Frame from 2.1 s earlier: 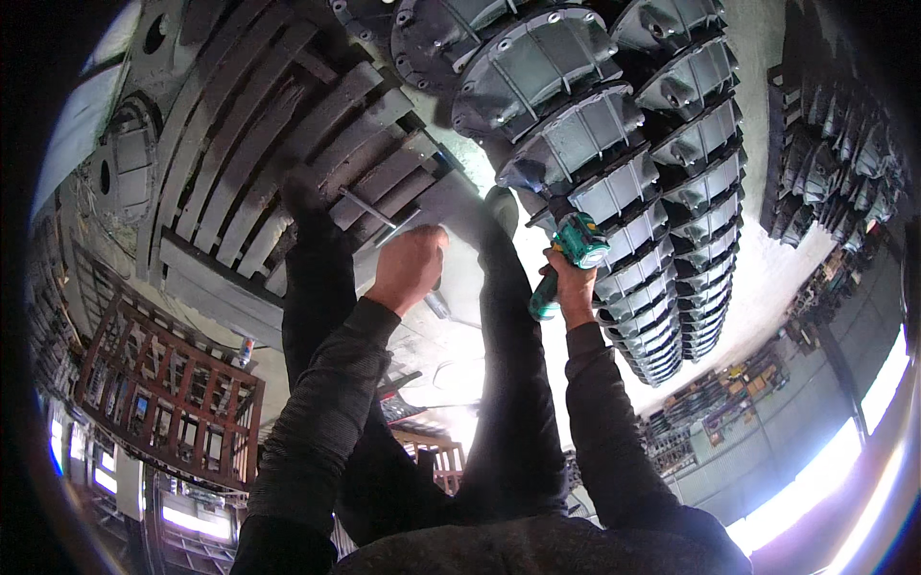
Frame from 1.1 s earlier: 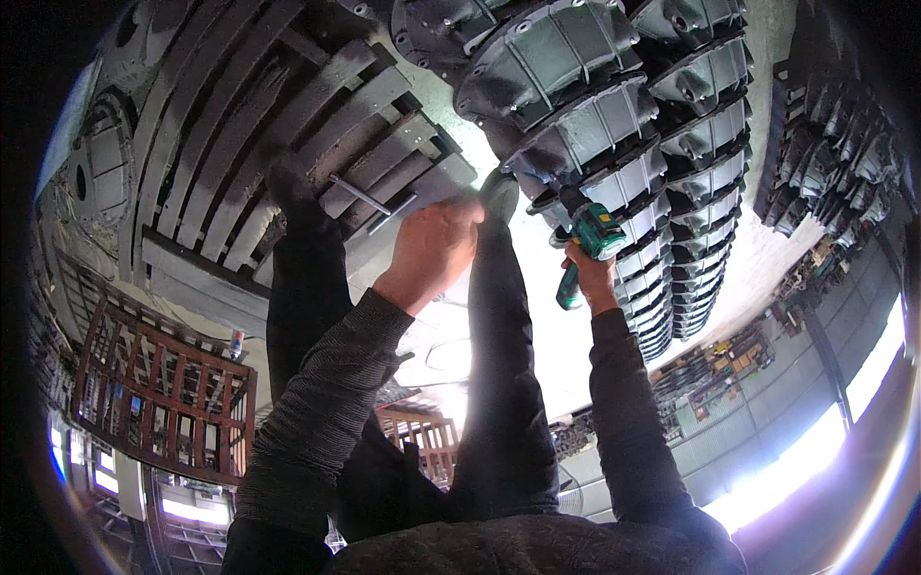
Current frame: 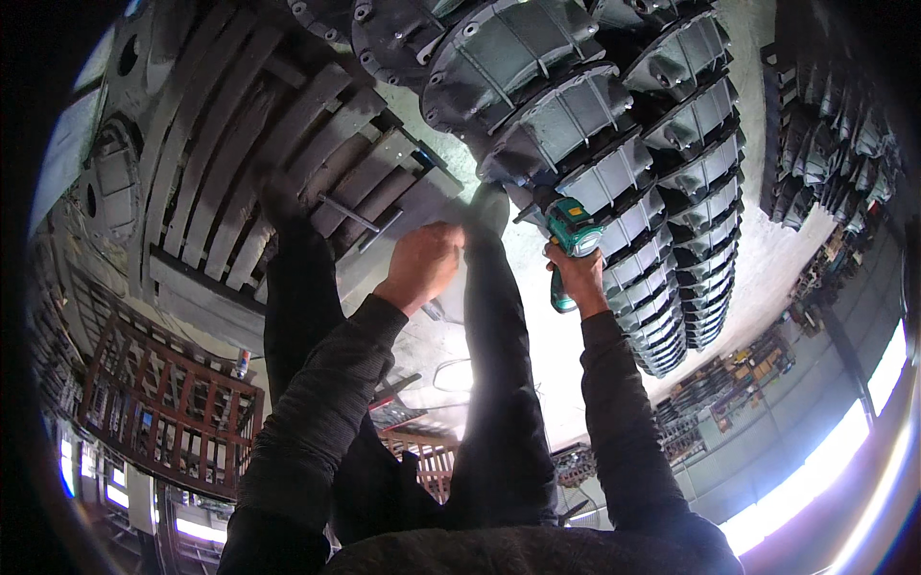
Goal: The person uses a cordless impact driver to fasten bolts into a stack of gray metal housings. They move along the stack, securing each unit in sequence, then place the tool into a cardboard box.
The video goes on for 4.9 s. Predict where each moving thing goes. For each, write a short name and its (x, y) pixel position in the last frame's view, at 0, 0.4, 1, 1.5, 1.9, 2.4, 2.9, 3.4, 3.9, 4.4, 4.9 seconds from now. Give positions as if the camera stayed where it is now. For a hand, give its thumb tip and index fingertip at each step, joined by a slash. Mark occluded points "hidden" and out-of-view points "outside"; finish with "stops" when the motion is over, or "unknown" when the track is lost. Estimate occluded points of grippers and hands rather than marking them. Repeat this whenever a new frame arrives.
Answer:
green cordless impact driver: (568, 230) (602, 264) (662, 160) (670, 158) (667, 153) (667, 154) (667, 151) (684, 163) (650, 73) (654, 74) (647, 77)
left hand: (450, 243)/(456, 243) (444, 241)/(448, 243) (440, 240)/(450, 233) (436, 233)/(445, 224) (444, 230)/(449, 227) (445, 232)/(450, 229) (451, 235)/(455, 233) (438, 230)/(443, 227) (430, 215)/(436, 211) (435, 222)/(440, 212) (435, 222)/(440, 223)
right hand: (549, 249)/(553, 245) (576, 278)/(582, 266) (638, 163)/(640, 157) (649, 165)/(647, 162) (647, 163)/(643, 170) (646, 162)/(642, 165) (645, 164)/(645, 164) (660, 175)/(661, 165) (624, 82)/(623, 81) (631, 89)/(631, 90) (621, 95)/(622, 94)

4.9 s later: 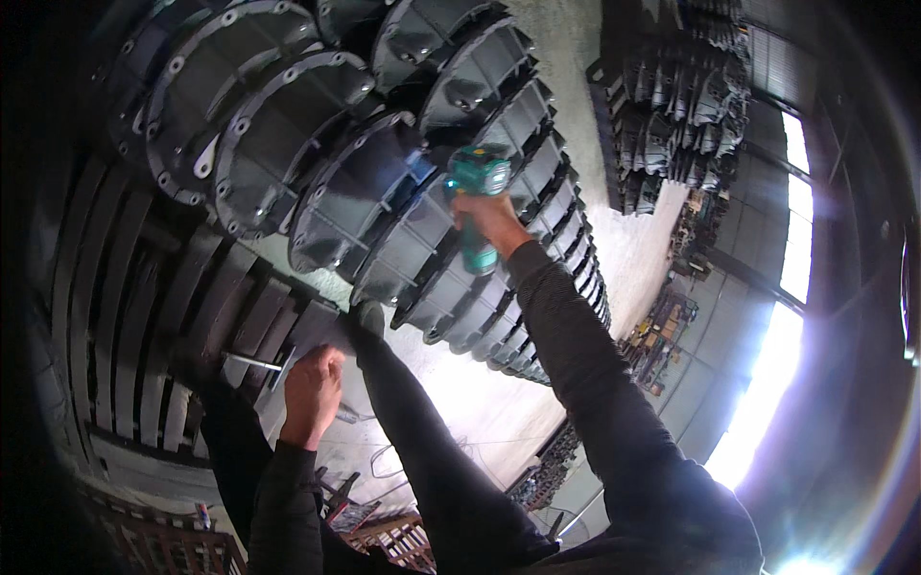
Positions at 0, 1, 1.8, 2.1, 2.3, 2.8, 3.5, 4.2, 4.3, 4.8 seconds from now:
green cordless impact driver: (476, 178) (501, 224) (404, 285) (408, 281) (410, 280) (408, 284) (403, 277) (428, 294) (430, 308) (335, 226)
left hand: (334, 364)/(338, 365) (328, 374)/(331, 371) (325, 378)/(329, 373) (327, 378)/(330, 377) (333, 375)/(336, 371) (339, 377)/(342, 375) (354, 376)/(357, 371) (297, 369)/(300, 368) (296, 368)/(301, 367) (291, 365)/(294, 365)
right hand: (456, 203)/(457, 200) (477, 247)/(478, 240) (388, 314)/(388, 307) (392, 307)/(396, 302) (393, 306)/(395, 296) (391, 309)/(395, 298) (387, 309)/(389, 302) (415, 320)/(415, 298) (410, 328)/(410, 313) (321, 264)/(324, 255)

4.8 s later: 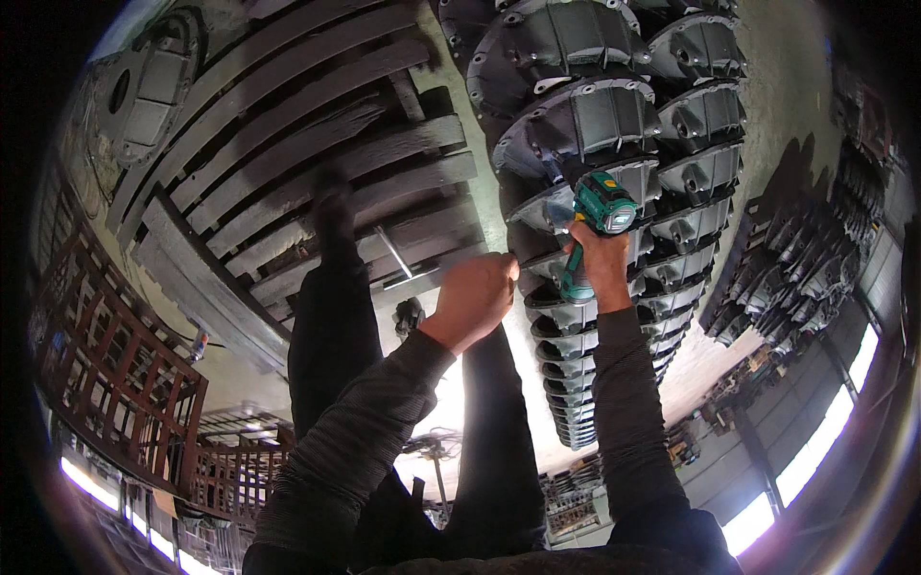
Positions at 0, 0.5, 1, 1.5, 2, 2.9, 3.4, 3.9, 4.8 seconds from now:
green cordless impact driver: (602, 208) (606, 205) (607, 202) (601, 195) (650, 241) (697, 171) (693, 170) (694, 169) (708, 174)
left hand: (505, 279)/(506, 281) (518, 278)/(520, 276) (522, 280)/(521, 275) (522, 292)/(523, 290) (508, 293)/(511, 291) (509, 281)/(513, 280) (515, 282)/(523, 280) (521, 286)/(525, 286) (513, 276)/(517, 275)
right hand: (572, 225)/(575, 221) (578, 222)/(581, 214) (583, 222)/(587, 218) (578, 215)/(580, 215) (623, 253)/(628, 241) (680, 179)/(674, 182) (672, 180)/(670, 184) (672, 179)/(670, 185) (689, 178)/(686, 175)

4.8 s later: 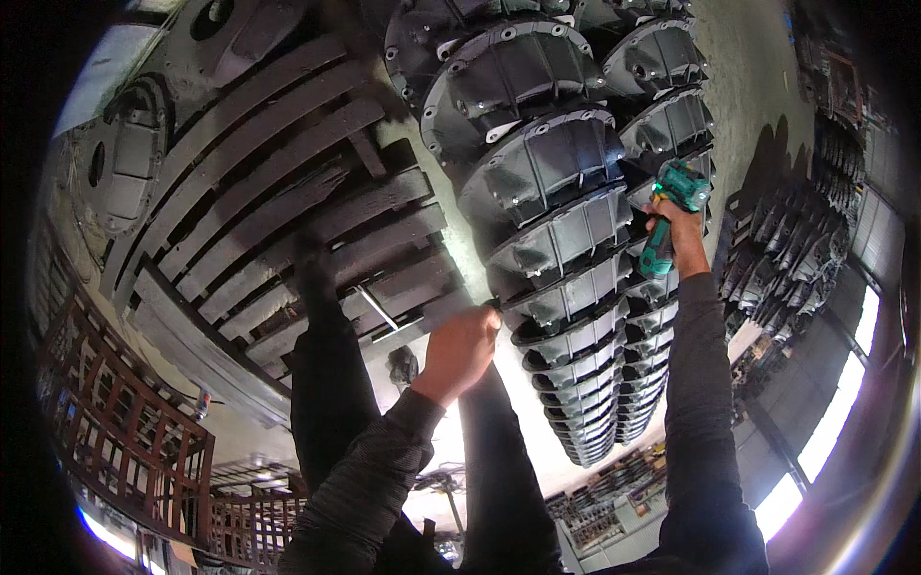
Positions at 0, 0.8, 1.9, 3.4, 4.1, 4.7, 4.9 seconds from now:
green cordless impact driver: (676, 193) (656, 112) (657, 105) (559, 124) stops
left hand: (488, 327)/(492, 326) (486, 320)/(491, 321) (492, 307)/(496, 308) (493, 329)/(488, 325) (483, 317)/(482, 317) stops
right hand: (657, 200)/(654, 197) (636, 119)/(629, 122) (638, 120)/(637, 127) (535, 158)/(537, 152) (539, 154)/(543, 149) stops

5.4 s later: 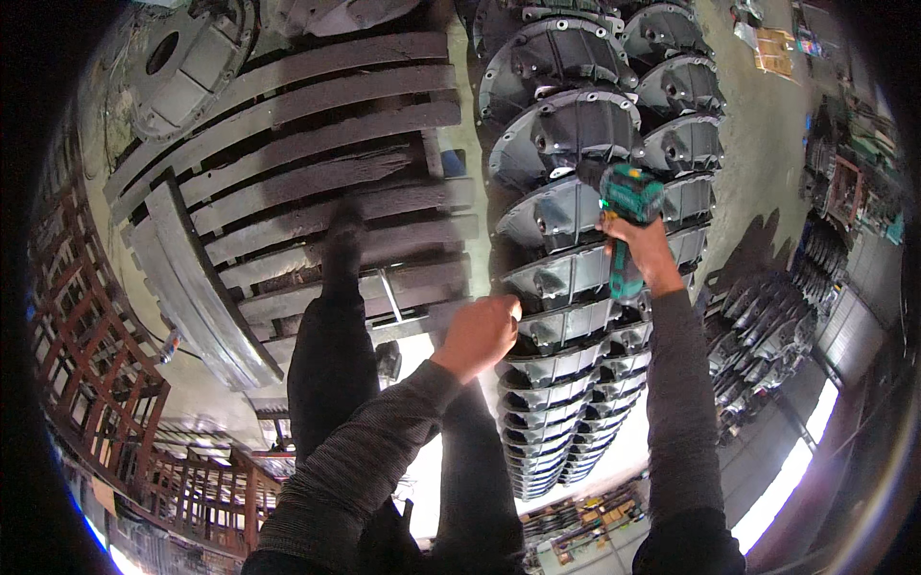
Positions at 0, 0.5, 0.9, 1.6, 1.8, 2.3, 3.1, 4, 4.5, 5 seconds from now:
green cordless impact driver: (629, 200) (587, 89) (583, 80) (589, 86) (589, 87) (573, 100) (531, 99) (657, 119) stops
left hand: (511, 322)/(509, 319) (509, 306)/(508, 306) (510, 285)/(514, 284) (511, 264)/(516, 266) (500, 267)/(507, 271) (423, 191)/(443, 186) (389, 57)/(400, 71) (476, 106)/(483, 112) (509, 94)/(512, 99) (530, 80)/(535, 84)
right hand: (605, 220)/(604, 210) (563, 107)/(564, 109) (560, 99)/(561, 101) (572, 110)/(572, 106) (570, 109)/(571, 107) (553, 118)/(557, 124) (525, 111)/(535, 127) (636, 112)/(630, 121) (634, 111)/(628, 120) (638, 119)/(636, 122)

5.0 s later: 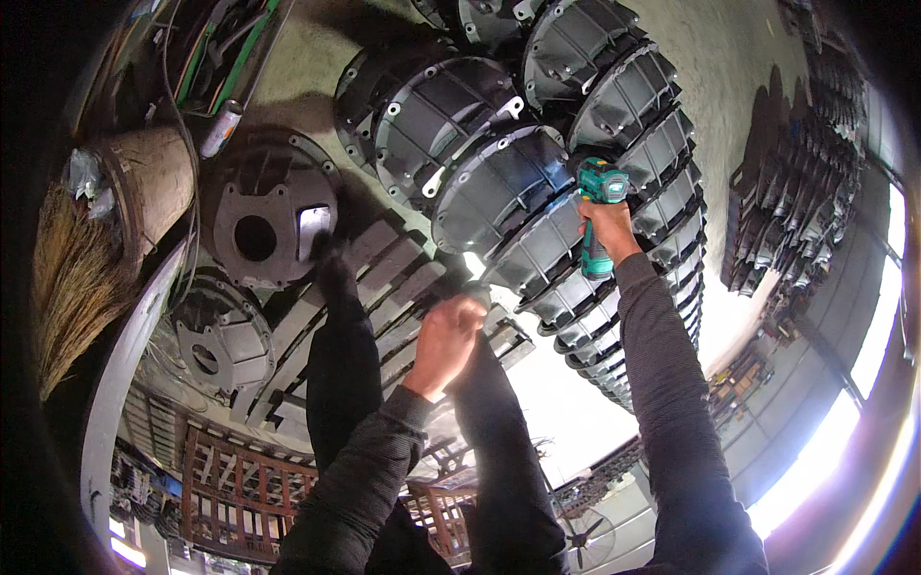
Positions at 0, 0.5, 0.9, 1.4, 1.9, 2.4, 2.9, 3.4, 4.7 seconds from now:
green cordless impact driver: (602, 188) (600, 184) (599, 181) (599, 179) (610, 184) (559, 86) (541, 71) (537, 58) (531, 53)
left hand: (473, 315)/(478, 313) (485, 313)/(489, 312) (479, 315)/(488, 314) (480, 314)/(487, 311) (482, 293)/(487, 295) (476, 285)/(487, 290) (470, 282)/(482, 284) (471, 274)/(483, 276) (465, 270)/(478, 271)
right hand: (582, 207)/(581, 207) (581, 204)/(582, 209) (581, 201)/(583, 209) (579, 203)/(587, 214) (594, 206)/(596, 210) (539, 116)/(544, 124) (527, 98)/(532, 105) (533, 88)/(539, 91) (542, 87)/(551, 86)

